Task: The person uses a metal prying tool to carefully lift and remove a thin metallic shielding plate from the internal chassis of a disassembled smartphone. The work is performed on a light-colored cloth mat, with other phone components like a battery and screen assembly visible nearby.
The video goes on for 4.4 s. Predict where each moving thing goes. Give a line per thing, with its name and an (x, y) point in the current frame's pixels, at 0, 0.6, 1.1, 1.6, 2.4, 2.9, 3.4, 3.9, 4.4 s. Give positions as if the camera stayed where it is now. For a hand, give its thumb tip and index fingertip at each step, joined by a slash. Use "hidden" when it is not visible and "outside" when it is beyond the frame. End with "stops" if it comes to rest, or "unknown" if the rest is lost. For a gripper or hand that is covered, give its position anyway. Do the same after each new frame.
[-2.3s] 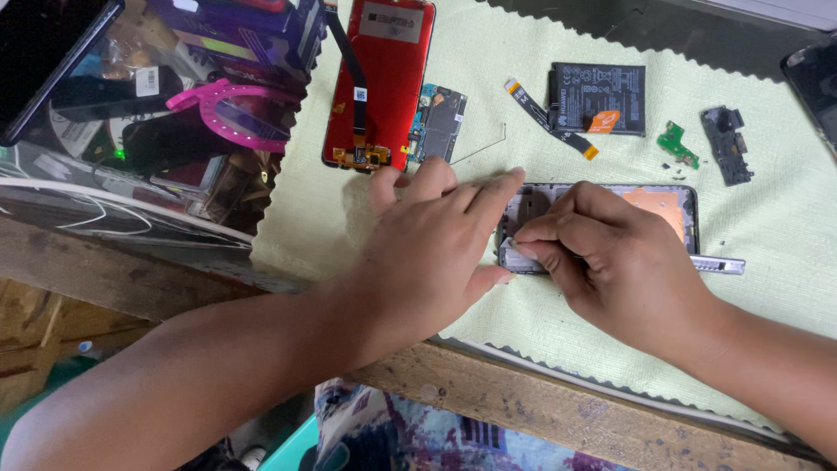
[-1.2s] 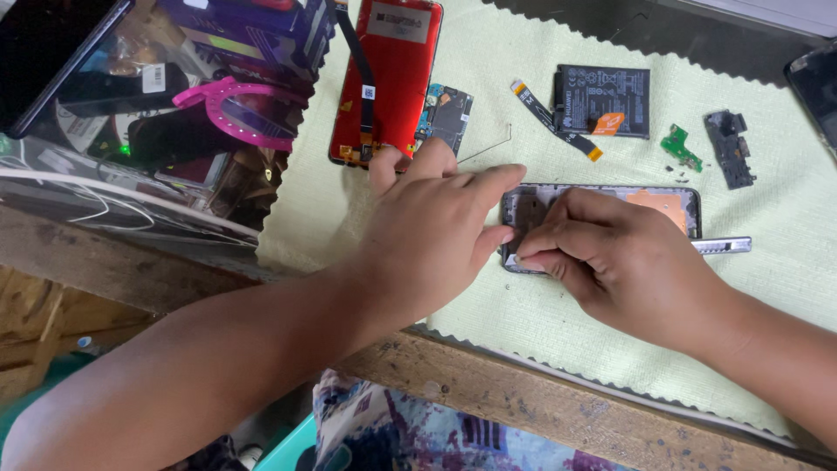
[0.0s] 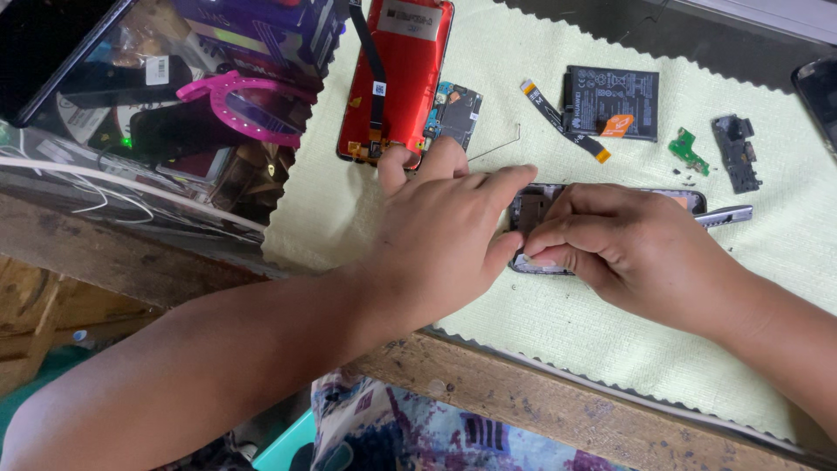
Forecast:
silver metal utility knife: (713, 218) (710, 195) (711, 196) (713, 169) outside outside (815, 311) (817, 311) (832, 297)
left hand: (514, 244)/(529, 173) (514, 244)/(533, 174) (513, 243)/(538, 175) (515, 242)/(535, 176) (493, 273)/(485, 283) (520, 297)/(511, 273) (529, 268)/(516, 269) (530, 259)/(546, 233) (498, 279)/(496, 250)
right hand: (546, 267)/(530, 250) (565, 265)/(530, 256) (553, 267)/(532, 254) (568, 270)/(537, 259) (627, 283)/(625, 250) (637, 304)/(636, 265) (630, 302)/(632, 266) (633, 302)/(635, 271) (619, 297)/(633, 265)

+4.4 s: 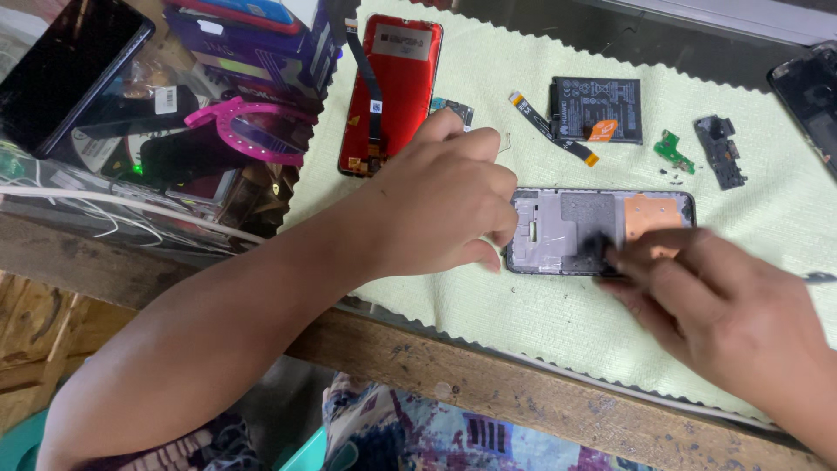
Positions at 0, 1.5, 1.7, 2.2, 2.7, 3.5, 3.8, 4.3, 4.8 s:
grey phone chassis with copper patch: (599, 232) (592, 256) (613, 254) stops
silver metal utility knife: (813, 277) (818, 277) (768, 265) (658, 240) (725, 260) (723, 245) (720, 253) (719, 238) (723, 242)
left hand: (496, 277)/(493, 249) (497, 310)/(522, 180) (516, 328)/(509, 196) (529, 317)/(505, 200) (525, 316)/(499, 209) (528, 309)/(505, 206) (527, 308)/(504, 206) stops
right hand: (614, 290)/(625, 258) (615, 321)/(628, 209) (645, 319)/(658, 208) (607, 243)/(597, 226) (553, 228)/(548, 216) (564, 237)/(551, 223) (557, 225)/(557, 218) (562, 239)/(544, 226) (563, 235)/(555, 225)

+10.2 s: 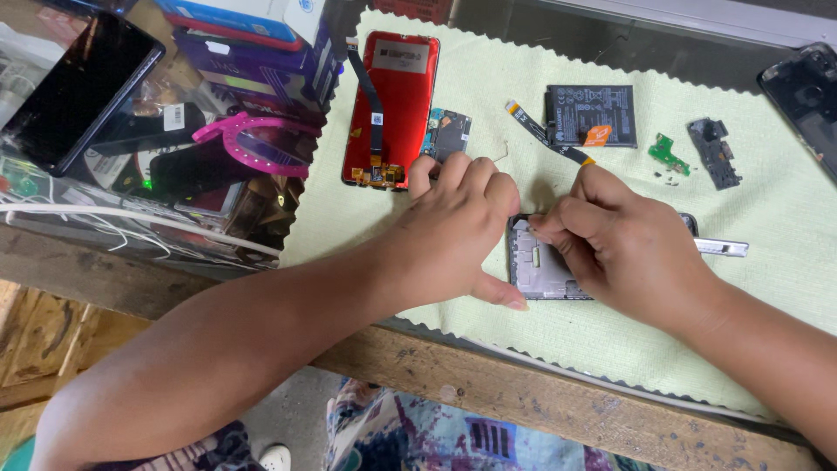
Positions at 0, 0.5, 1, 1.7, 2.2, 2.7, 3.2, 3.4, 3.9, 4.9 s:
silver metal utility knife: (710, 246) (710, 251) (709, 239) (706, 243) (708, 246) (705, 245) (705, 244) (710, 254) (708, 245) (728, 272)
right hand: (557, 243)/(549, 235) (553, 241)/(548, 231) (550, 247)/(548, 238) (549, 248)/(550, 240) (550, 251)/(550, 243) (551, 250)/(550, 242) (549, 248)/(553, 241) (552, 238)/(551, 228) (541, 249)/(550, 242) (556, 228)/(558, 219)

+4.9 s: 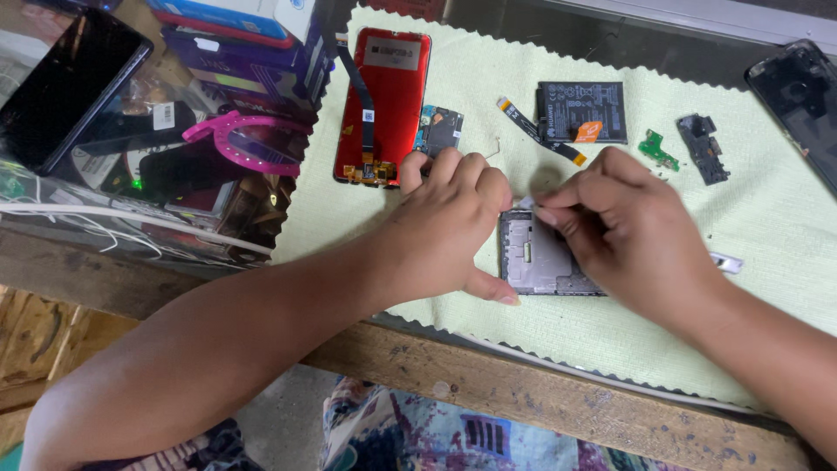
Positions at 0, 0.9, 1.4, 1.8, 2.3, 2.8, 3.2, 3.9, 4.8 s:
silver metal utility knife: (721, 262) (705, 239) (698, 250) (697, 248) (696, 241) (707, 246) (700, 249) (694, 234) (695, 237)
right hand: (551, 219)/(552, 210) (542, 237)/(541, 224) (542, 225)/(546, 217) (546, 234)/(549, 223) (542, 239)/(541, 230) (541, 228)/(536, 211) (542, 238)/(525, 218) (538, 253)/(532, 241) (541, 239)/(550, 235)

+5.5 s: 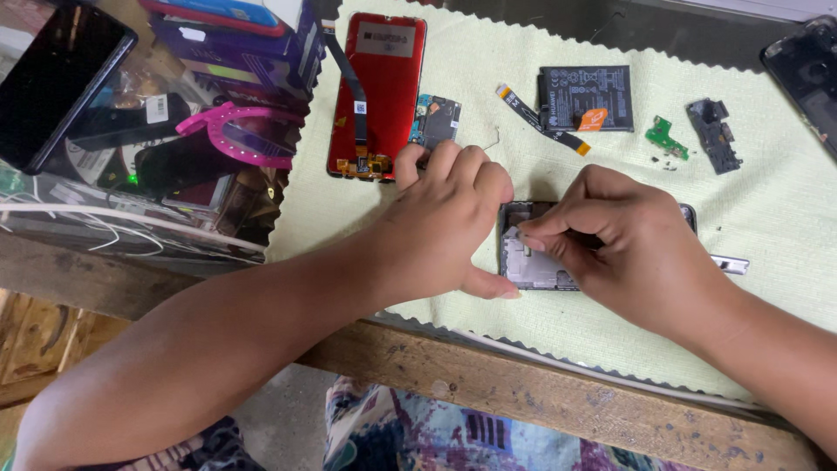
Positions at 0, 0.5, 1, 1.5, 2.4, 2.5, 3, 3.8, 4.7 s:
silver metal utility knife: (723, 264) (706, 251) (702, 242) (709, 272) (702, 256) (701, 255) (701, 260) (696, 251) (787, 220)
left hand: (504, 300)/(494, 198) (502, 299)/(490, 196) (506, 297)/(494, 195) (506, 298)/(492, 195) (508, 236)/(499, 197) (506, 239)/(500, 198) (504, 233)/(499, 193) (506, 233)/(497, 195) (516, 227)/(494, 197)
right hand: (556, 250)/(533, 234) (540, 257)/(520, 243) (542, 263)/(524, 253) (543, 278)/(528, 266) (546, 277)/(523, 268) (549, 278)/(527, 267) (541, 267)/(525, 259) (546, 284)/(529, 273) (574, 241)/(555, 214)

